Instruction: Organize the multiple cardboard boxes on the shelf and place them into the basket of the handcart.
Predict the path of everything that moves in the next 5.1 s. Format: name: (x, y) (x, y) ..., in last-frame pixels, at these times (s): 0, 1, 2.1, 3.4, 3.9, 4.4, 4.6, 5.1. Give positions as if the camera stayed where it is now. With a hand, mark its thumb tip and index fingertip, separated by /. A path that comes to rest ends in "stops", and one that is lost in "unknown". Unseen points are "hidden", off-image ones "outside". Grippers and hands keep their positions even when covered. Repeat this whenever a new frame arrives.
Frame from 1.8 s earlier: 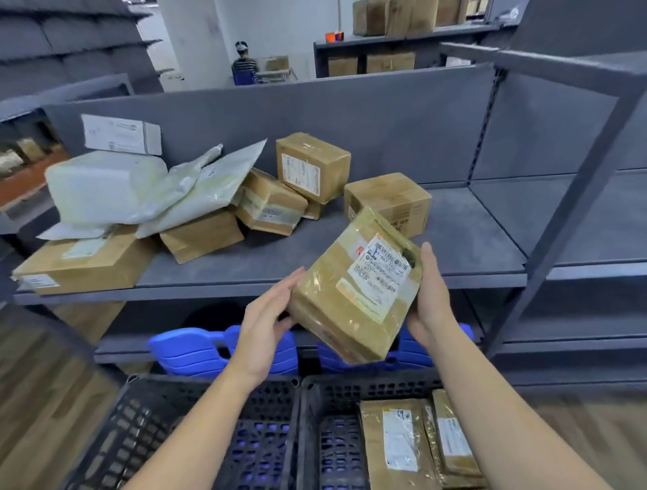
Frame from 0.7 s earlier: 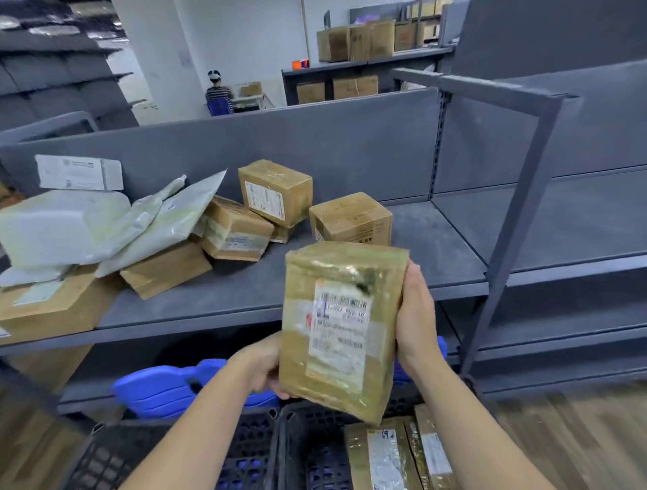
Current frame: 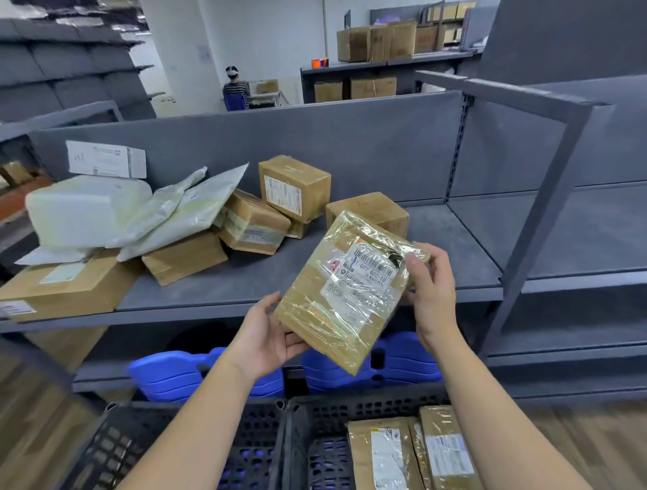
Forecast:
yellowish tape-wrapped box: (351, 291) hidden (332, 232) (350, 284) (336, 425) (338, 464) (338, 471) (334, 470)
left hand: (286, 298)/(312, 303) (265, 319)/(280, 321) (302, 262)/(329, 260) (312, 284)/(309, 265) (311, 423)/(319, 406) (318, 460)/(307, 437) (317, 470)/(309, 445) (317, 484)/(299, 453)

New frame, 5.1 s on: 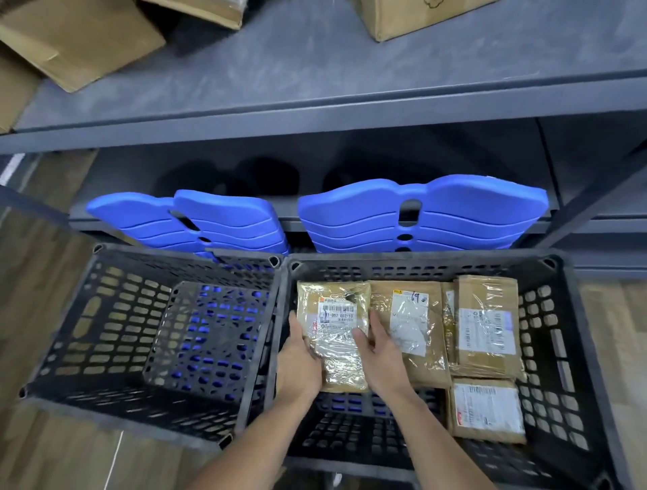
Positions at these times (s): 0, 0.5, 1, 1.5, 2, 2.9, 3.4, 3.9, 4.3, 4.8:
left hand: (312, 345)/(295, 313) (349, 384)/(337, 315) (340, 378)/(336, 314) (337, 373)/(340, 313) (348, 372)/(335, 366) (315, 338)/(331, 344) (317, 340)/(333, 340) (317, 337)/(337, 342) (341, 338)/(346, 351) (302, 334)/(292, 272)
right hand: (356, 326)/(374, 307) (355, 327)/(370, 302) (347, 322)/(356, 283) (358, 319)/(362, 294) (349, 308)/(346, 297) (345, 306)/(349, 285) (347, 314)/(351, 290) (365, 345)/(384, 311) (363, 339)/(379, 310) (341, 351)/(352, 300)

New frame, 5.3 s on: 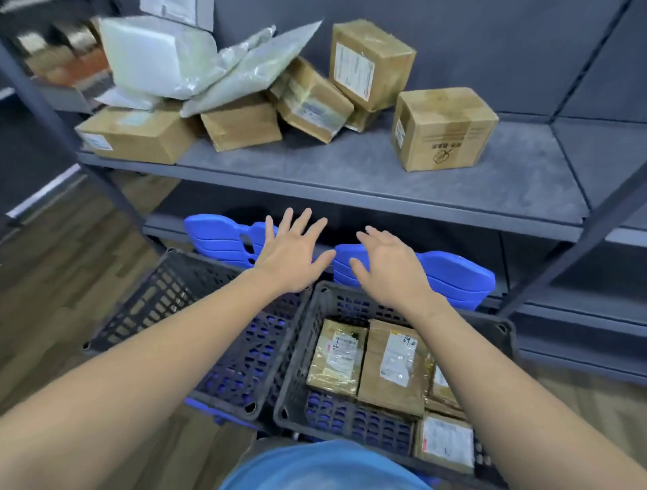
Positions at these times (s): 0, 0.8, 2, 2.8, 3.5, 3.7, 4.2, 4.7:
brown box with red stamp: (310, 99) (310, 99) (316, 146) (350, 213) (377, 258) (378, 263) (359, 245) (338, 243)
left hand: (332, 248)/(321, 216) (271, 185)/(273, 149) (279, 123)/(275, 79) (320, 153)/(335, 153) (351, 254)/(359, 251) (353, 257)/(361, 258) (327, 231)/(339, 231) (295, 235)/(310, 227)
right hand: (354, 258)/(362, 231) (284, 166)/(305, 129) (343, 109)/(356, 122) (368, 184)/(372, 191) (412, 237)/(416, 225) (412, 247)/(418, 233) (383, 231)/(398, 215) (358, 236)/(365, 214)

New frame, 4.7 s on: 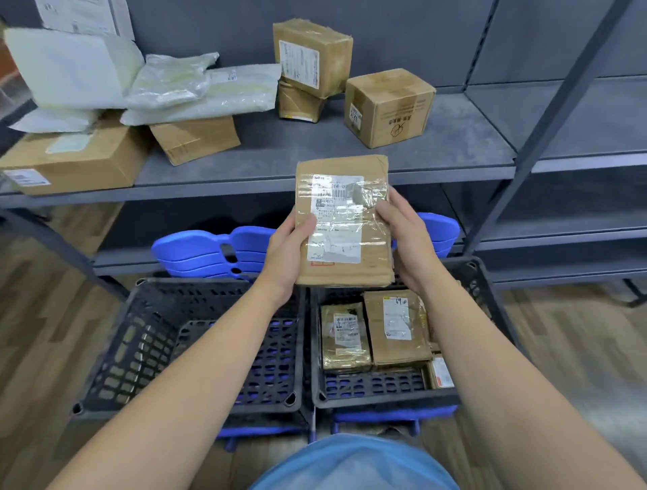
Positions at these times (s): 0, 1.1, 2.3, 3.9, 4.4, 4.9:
brown box with red stamp: (344, 220) (374, 194) (397, 234) (385, 217) (406, 205) (395, 182)
left hand: (312, 218)/(319, 210) (351, 220)/(349, 219) (387, 235)/(341, 228) (376, 258)/(401, 241) (425, 247)/(445, 245) (414, 222)/(426, 231)
right hand: (374, 203)/(370, 185) (402, 139)/(398, 144) (427, 166)/(403, 179) (423, 185)/(391, 199) unknown

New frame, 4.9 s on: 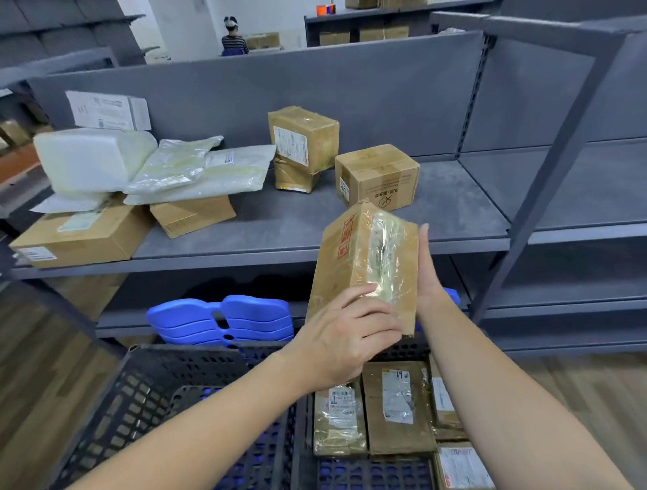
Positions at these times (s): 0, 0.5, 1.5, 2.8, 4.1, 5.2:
brown box with red stamp: (366, 269) (372, 271) (400, 256) (381, 282) (346, 390) (337, 391)
left hand: (377, 320)/(395, 325) (379, 361)/(363, 374) (393, 344)/(321, 250) (325, 267)/(342, 267) (342, 408)/(323, 356) (322, 382)/(323, 371)
right hand: (420, 219)/(364, 238) (412, 235)/(383, 215) (443, 214)/(418, 191) (420, 205)/(402, 226) (369, 375)/(370, 362) (355, 384)/(352, 360)

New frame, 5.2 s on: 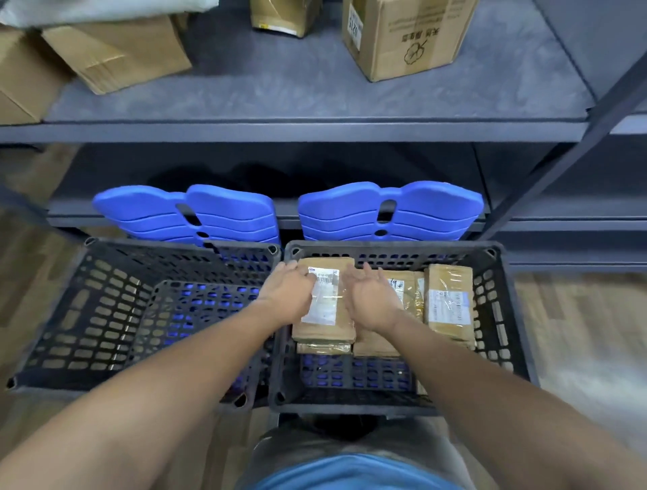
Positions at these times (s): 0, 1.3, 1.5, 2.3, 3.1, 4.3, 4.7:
brown box with black cotton logo: (409, 32) (395, 30) (390, 32) (397, 47) (359, 107) (327, 184) (359, 221)
left hand: (307, 290)/(309, 279) outside outside outside outside (236, 102)/(255, 78) (286, 136)/(311, 92)
right hand: (345, 294)/(344, 269) outside outside outside (399, 102)/(380, 101) (368, 239)/(388, 184) (460, 328)/(452, 217)

